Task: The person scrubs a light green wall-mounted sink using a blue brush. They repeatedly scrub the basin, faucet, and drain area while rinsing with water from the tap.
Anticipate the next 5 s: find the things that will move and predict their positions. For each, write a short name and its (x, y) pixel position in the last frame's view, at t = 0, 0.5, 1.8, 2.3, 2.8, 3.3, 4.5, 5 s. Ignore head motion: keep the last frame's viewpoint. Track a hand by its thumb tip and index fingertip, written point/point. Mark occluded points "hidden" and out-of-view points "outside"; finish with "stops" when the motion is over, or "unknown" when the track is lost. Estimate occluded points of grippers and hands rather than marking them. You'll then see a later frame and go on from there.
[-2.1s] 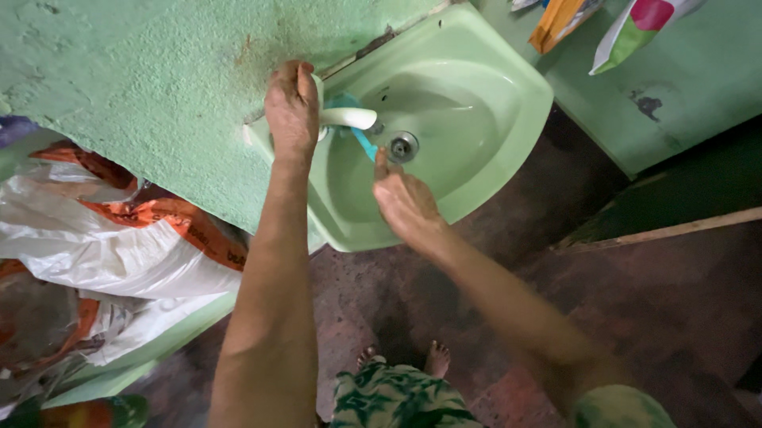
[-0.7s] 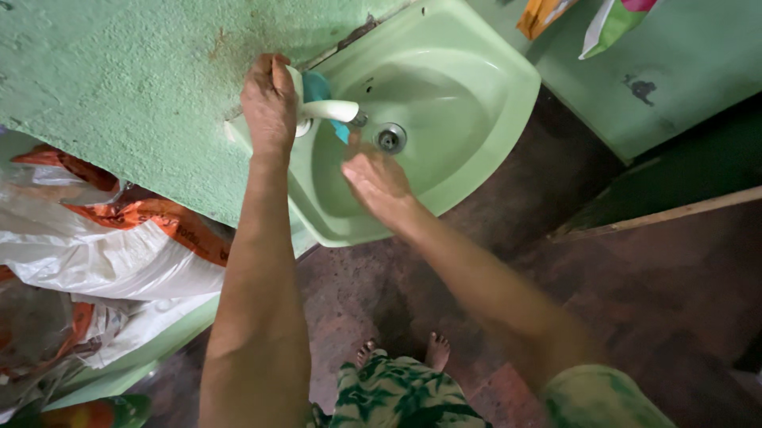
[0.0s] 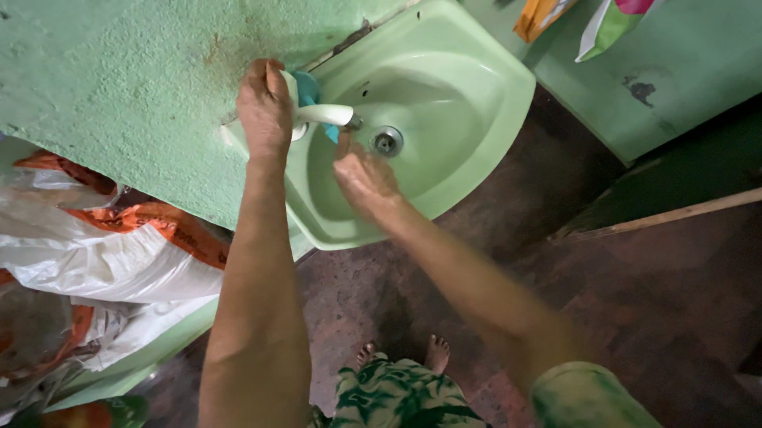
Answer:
right hand: (358, 172)/(359, 147) (357, 171)/(354, 139) (360, 173)/(356, 145) (369, 173)/(365, 147) (351, 170)/(352, 153) (367, 175)/(357, 148) (350, 175)/(349, 163) (359, 171)/(356, 152)

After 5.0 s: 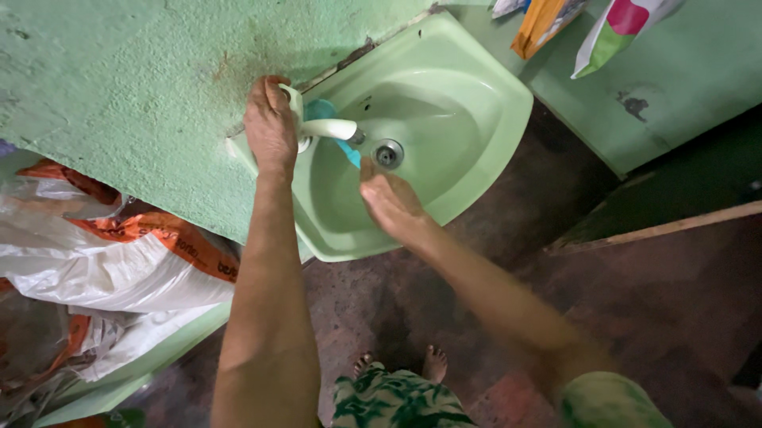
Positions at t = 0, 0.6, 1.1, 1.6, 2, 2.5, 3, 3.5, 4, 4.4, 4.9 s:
blue scrub brush: (345, 146) (335, 140) (336, 138) (336, 138) (345, 143) (361, 159) (359, 150) (338, 142) (338, 142) (341, 142) (349, 151)
left hand: (268, 80)/(282, 81) (268, 78)/(283, 82) (270, 82)/(282, 81) (265, 79)/(276, 80) (266, 80)/(273, 78) (260, 100)/(279, 102) (265, 106)/(272, 97) (292, 107)/(269, 96) (278, 112)/(274, 109) (286, 110)/(278, 102) (297, 135)/(283, 127)
right hand: (365, 182)/(361, 163) (361, 180)/(359, 143) (358, 178)/(357, 153) (351, 176)/(350, 161) (362, 184)/(361, 176) (391, 201)/(390, 188) (379, 199)/(383, 175) (363, 176)/(360, 155) (362, 179)/(358, 155) (366, 178)/(362, 153) (372, 189)/(367, 159)

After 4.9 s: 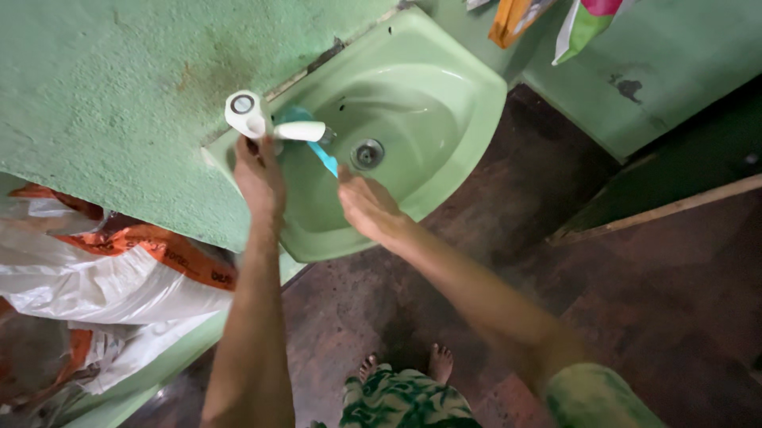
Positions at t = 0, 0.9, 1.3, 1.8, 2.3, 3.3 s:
blue scrub brush: (320, 152) (335, 169) (328, 161) (320, 151) (319, 149) (309, 149)
left hand: (266, 139)/(254, 132) (342, 137)/(339, 131) (339, 124)/(330, 123) (270, 111)/(271, 114) (268, 85)/(262, 94) (250, 87)/(261, 96)
right hand: (345, 188)/(339, 159) (346, 193)/(343, 171) (338, 190)/(335, 179) (341, 185)/(338, 161) (345, 190)/(342, 161) (329, 184)/(327, 161)

